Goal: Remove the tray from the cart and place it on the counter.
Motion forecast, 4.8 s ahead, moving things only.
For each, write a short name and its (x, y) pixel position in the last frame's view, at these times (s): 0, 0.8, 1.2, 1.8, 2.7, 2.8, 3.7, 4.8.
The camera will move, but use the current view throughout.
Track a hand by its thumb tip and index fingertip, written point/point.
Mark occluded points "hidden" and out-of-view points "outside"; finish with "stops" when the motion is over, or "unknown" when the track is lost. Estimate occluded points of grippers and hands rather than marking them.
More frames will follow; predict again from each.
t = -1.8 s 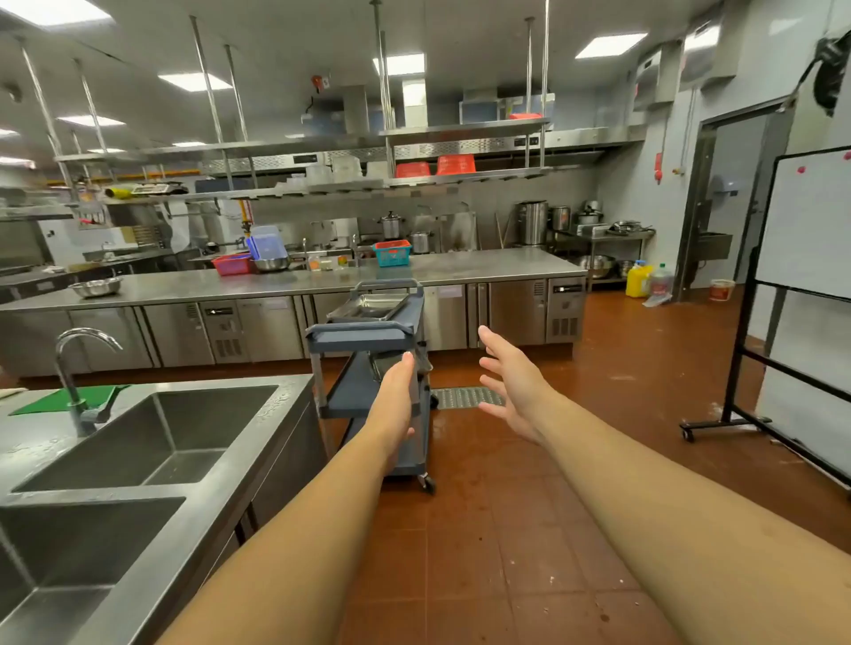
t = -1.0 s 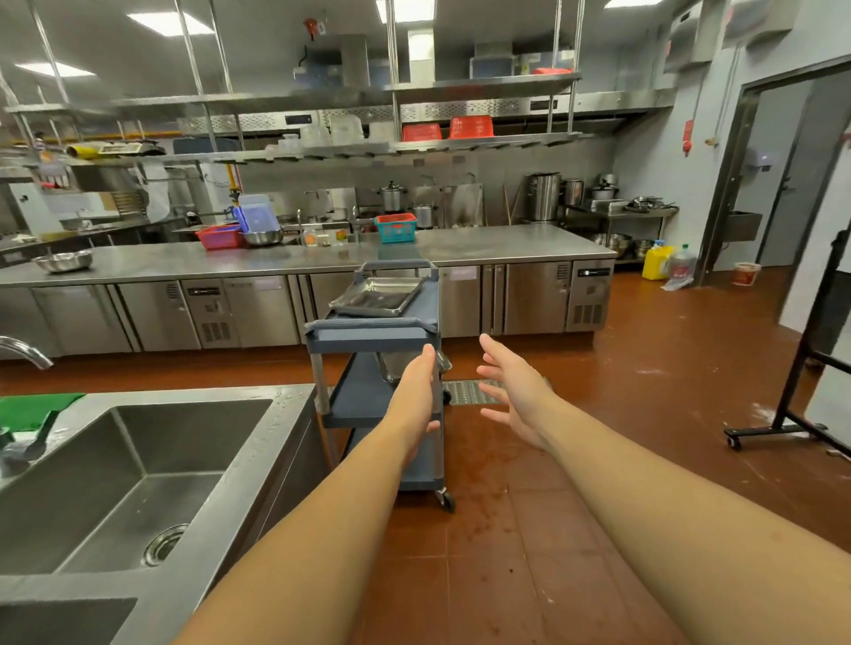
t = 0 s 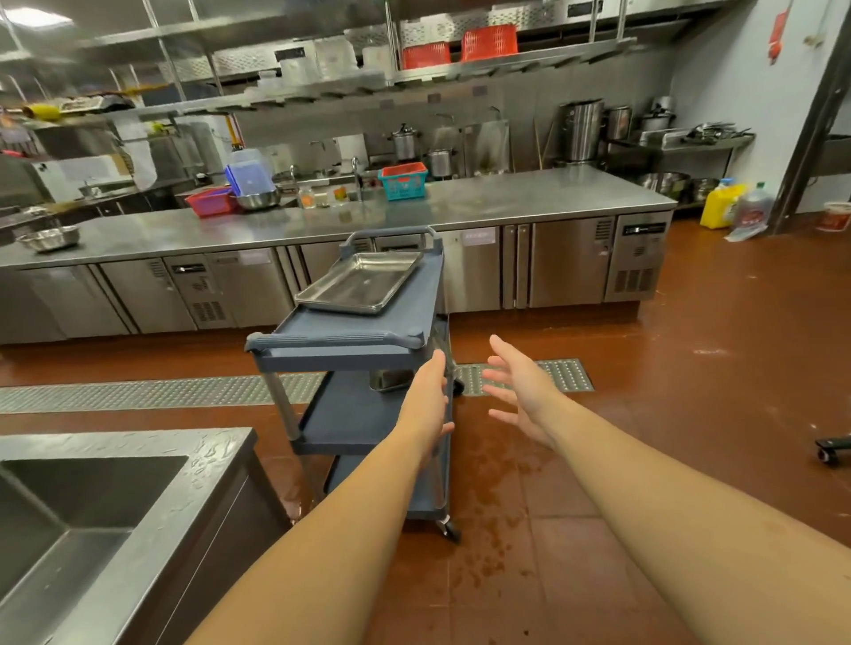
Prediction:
stainless steel tray: (394, 378) (394, 378) (394, 378) (394, 378) (394, 378) (394, 378) (426, 355) (437, 339)
left hand: (441, 351)/(442, 356) (459, 286)/(467, 296) (470, 282)/(470, 289) (461, 290)/(457, 300) (445, 323)/(441, 332) (444, 327)/(441, 336) (439, 378)/(438, 374) (450, 351)/(453, 356)
right hand: (489, 338)/(485, 353) (479, 276)/(475, 295) (488, 270)/(483, 288) (472, 280)/(469, 298) (454, 322)/(457, 329) (453, 325)/(455, 332) (456, 358)/(449, 359) (475, 342)/(477, 349)

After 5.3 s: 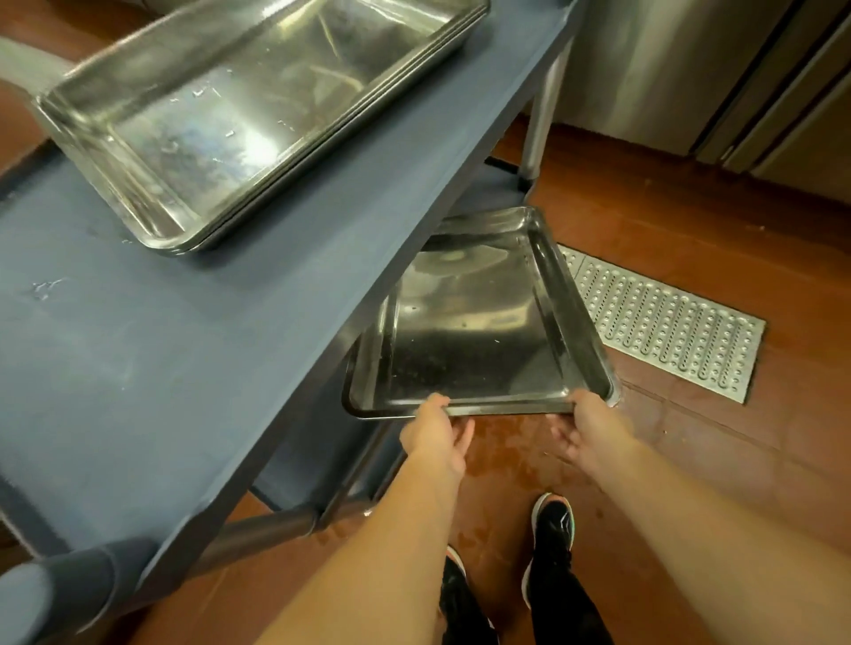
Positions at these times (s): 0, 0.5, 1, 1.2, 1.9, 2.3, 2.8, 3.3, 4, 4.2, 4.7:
stainless steel tray: (468, 317) (612, 304) outside outside outside outside outside outside outside outside outside
left hand: (458, 402)/(447, 403) (576, 371)/(552, 369) outside/(850, 305) outside outside outside outside outside outside outside outside
right hand: (560, 399)/(562, 401) (688, 432)/(682, 427) outside outside outside outside outside outside outside outside outside

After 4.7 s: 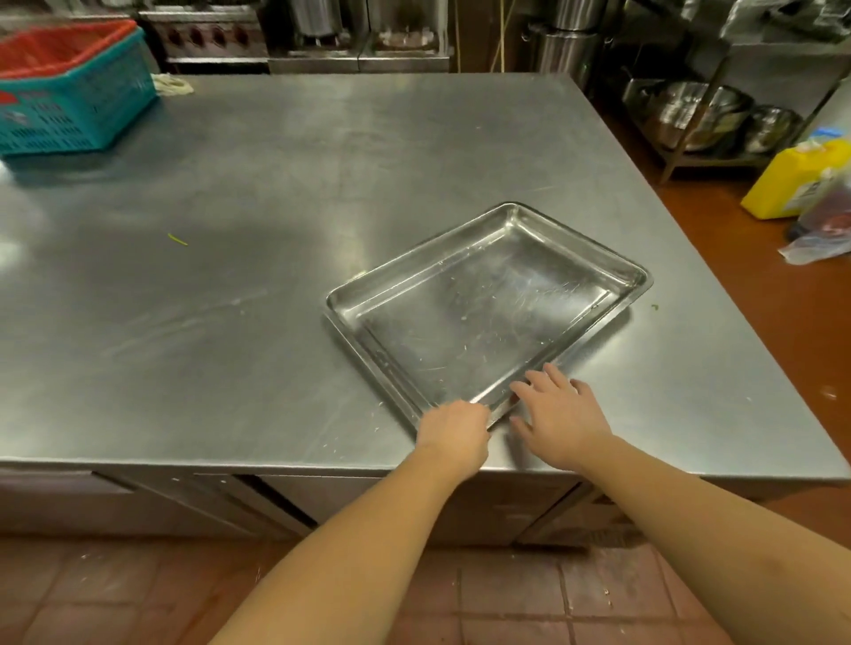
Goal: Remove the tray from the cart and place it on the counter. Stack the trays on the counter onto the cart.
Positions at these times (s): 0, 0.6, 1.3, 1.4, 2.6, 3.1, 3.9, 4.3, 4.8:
stainless steel tray: (485, 313) (508, 328) (487, 356) (482, 355) (462, 363) (462, 363) hidden hidden hidden
left hand: (486, 424)/(480, 417) (436, 414)/(429, 399) (447, 434)/(459, 423) (452, 436)/(461, 425) (408, 427)/(407, 382) (99, 346)/(114, 322) unknown
right hand: (510, 411)/(510, 382) (526, 422)/(542, 378) (511, 450)/(518, 435) (518, 446)/(522, 426) (456, 427)/(474, 386) (85, 308)/(146, 286) unknown

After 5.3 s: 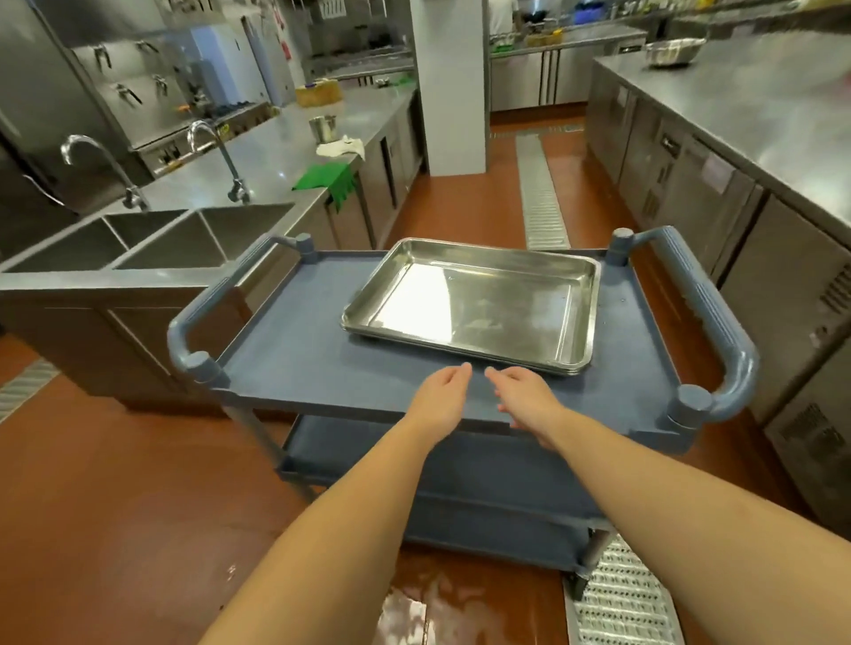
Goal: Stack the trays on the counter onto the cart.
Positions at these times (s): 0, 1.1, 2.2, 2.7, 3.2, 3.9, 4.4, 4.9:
stainless steel tray: (476, 303) (476, 303) (466, 323) (462, 321) (460, 301) (461, 295) (468, 303) (467, 302)
left hand: (468, 363)/(473, 380) (461, 322)/(460, 336) (439, 373)/(429, 377) (426, 362)/(422, 369) (412, 338)/(422, 318) (415, 288)/(419, 307) (420, 313)/(421, 320) (423, 316)/(421, 323)
right hand: (485, 365)/(486, 382) (469, 319)/(485, 325) (466, 379)/(479, 386) (465, 374)/(476, 382) (454, 331)/(463, 343) (443, 310)/(448, 324) (455, 314)/(451, 345) (461, 326)/(453, 333)

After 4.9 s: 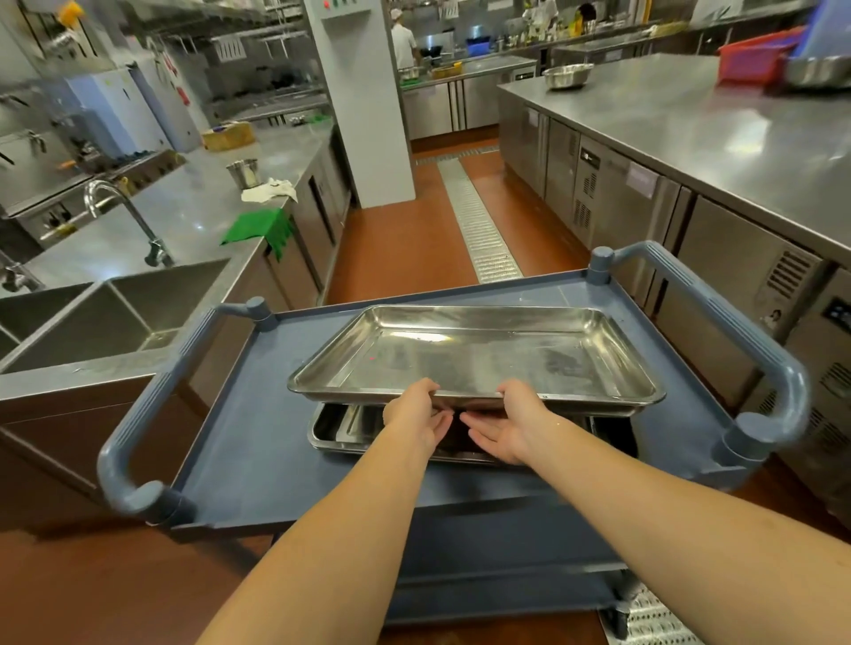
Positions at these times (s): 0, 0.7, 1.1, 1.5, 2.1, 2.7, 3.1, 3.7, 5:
stainless steel tray: (479, 355) (545, 324) (790, 430) outside hidden hidden hidden hidden hidden
left hand: (443, 387)/(438, 394) (487, 378)/(491, 375) (673, 474)/(668, 465) outside unknown
right hand: (493, 393)/(483, 401) (547, 396)/(531, 390) (760, 543)/(742, 522) outside unknown

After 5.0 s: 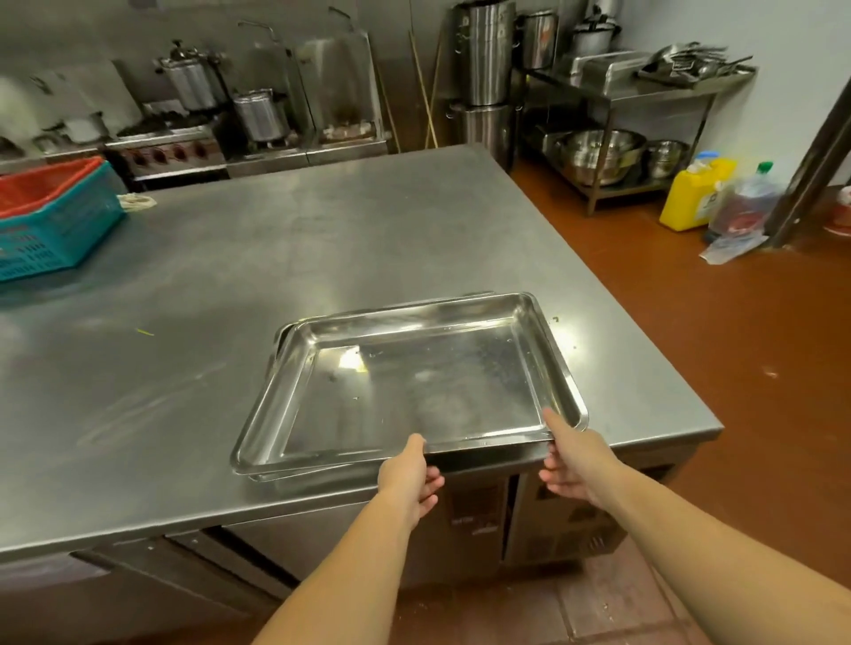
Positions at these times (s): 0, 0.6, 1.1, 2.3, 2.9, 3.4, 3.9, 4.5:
left hand: (424, 443)/(431, 457) (423, 417)/(436, 443) (398, 440)/(386, 439) (384, 473)/(365, 452) (379, 464)/(352, 432) (375, 466)/(352, 430) (376, 469)/(352, 435) (363, 426)/(346, 395)
right hand: (543, 407)/(542, 449) (527, 394)/(523, 416) (458, 426)/(474, 423) (476, 439)/(484, 422) (466, 440)/(481, 425) (466, 448)/(478, 427) (464, 453)/(480, 428) (403, 399)/(426, 369)

